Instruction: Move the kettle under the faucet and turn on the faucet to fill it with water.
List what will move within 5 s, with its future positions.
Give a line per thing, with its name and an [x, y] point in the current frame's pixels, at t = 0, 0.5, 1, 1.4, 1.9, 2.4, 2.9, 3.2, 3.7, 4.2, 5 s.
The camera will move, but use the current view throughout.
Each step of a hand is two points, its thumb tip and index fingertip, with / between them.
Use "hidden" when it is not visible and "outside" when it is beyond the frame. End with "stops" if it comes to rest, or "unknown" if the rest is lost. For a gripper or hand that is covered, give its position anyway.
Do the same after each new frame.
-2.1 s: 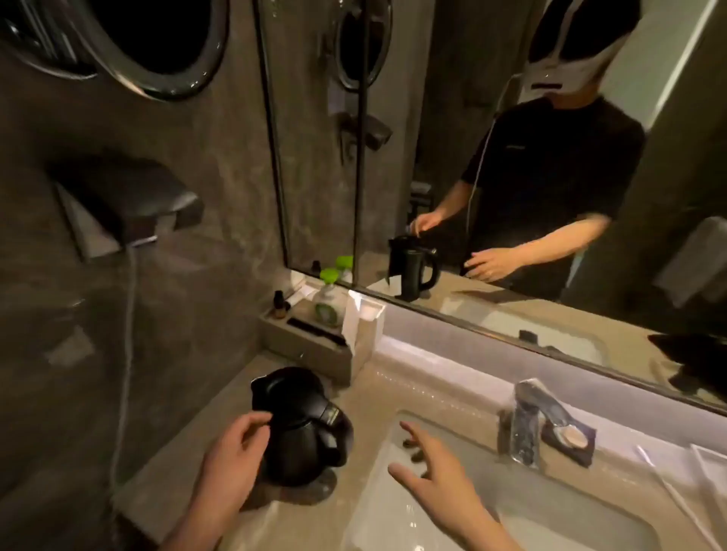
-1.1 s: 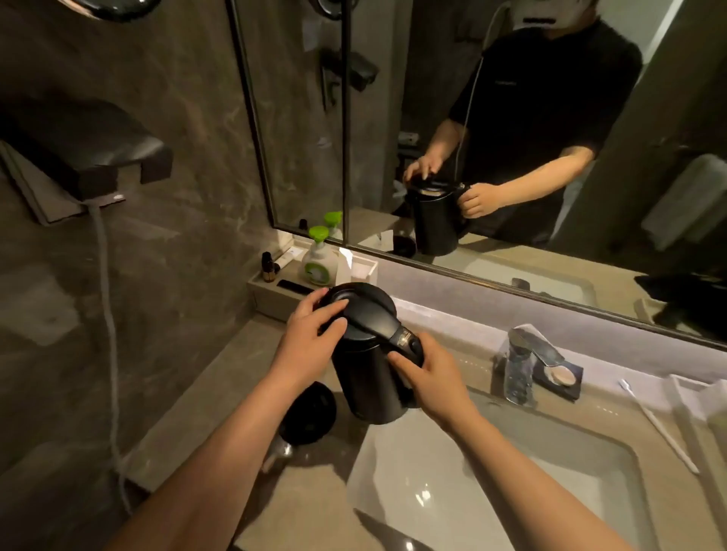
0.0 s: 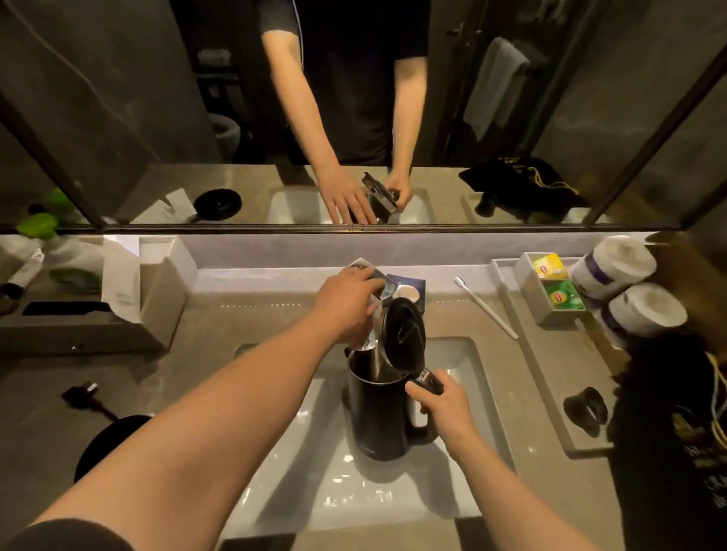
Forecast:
black electric kettle: [384, 394] [380, 380] [378, 381] [378, 382] [378, 382] [376, 384] stops
left hand: [376, 303]/[382, 284] [378, 282]/[372, 284] [356, 295]/[368, 273] [351, 295]/[367, 275] [350, 299]/[366, 271] [348, 302]/[367, 272] [346, 304]/[365, 272] stops
right hand: [407, 386]/[416, 389] [402, 373]/[408, 373] [400, 369]/[406, 370] [398, 372]/[407, 373] [398, 373]/[406, 373] [396, 375]/[404, 374] stops

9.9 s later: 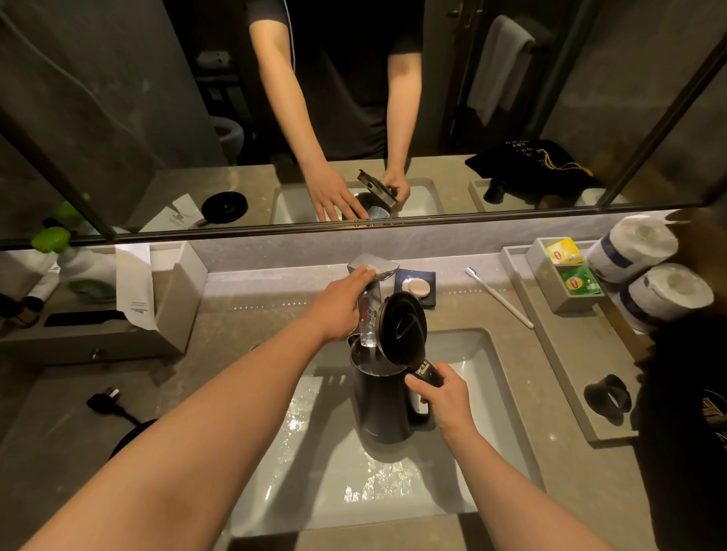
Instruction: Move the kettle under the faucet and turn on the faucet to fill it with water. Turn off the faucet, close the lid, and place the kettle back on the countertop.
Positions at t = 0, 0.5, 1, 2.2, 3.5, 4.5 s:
black electric kettle: [386, 384] [387, 384] [386, 383] [385, 383] [454, 411] [250, 414]
left hand: [356, 306]/[372, 267] [354, 306]/[372, 267] [353, 301]/[374, 267] [345, 303]/[377, 270] [415, 344]/[432, 325] [172, 393]/[174, 369]
right hand: [405, 378]/[415, 378] [406, 380]/[416, 379] [405, 380]/[416, 381] [404, 382]/[415, 381] [503, 411]/[504, 400] [294, 394]/[306, 376]

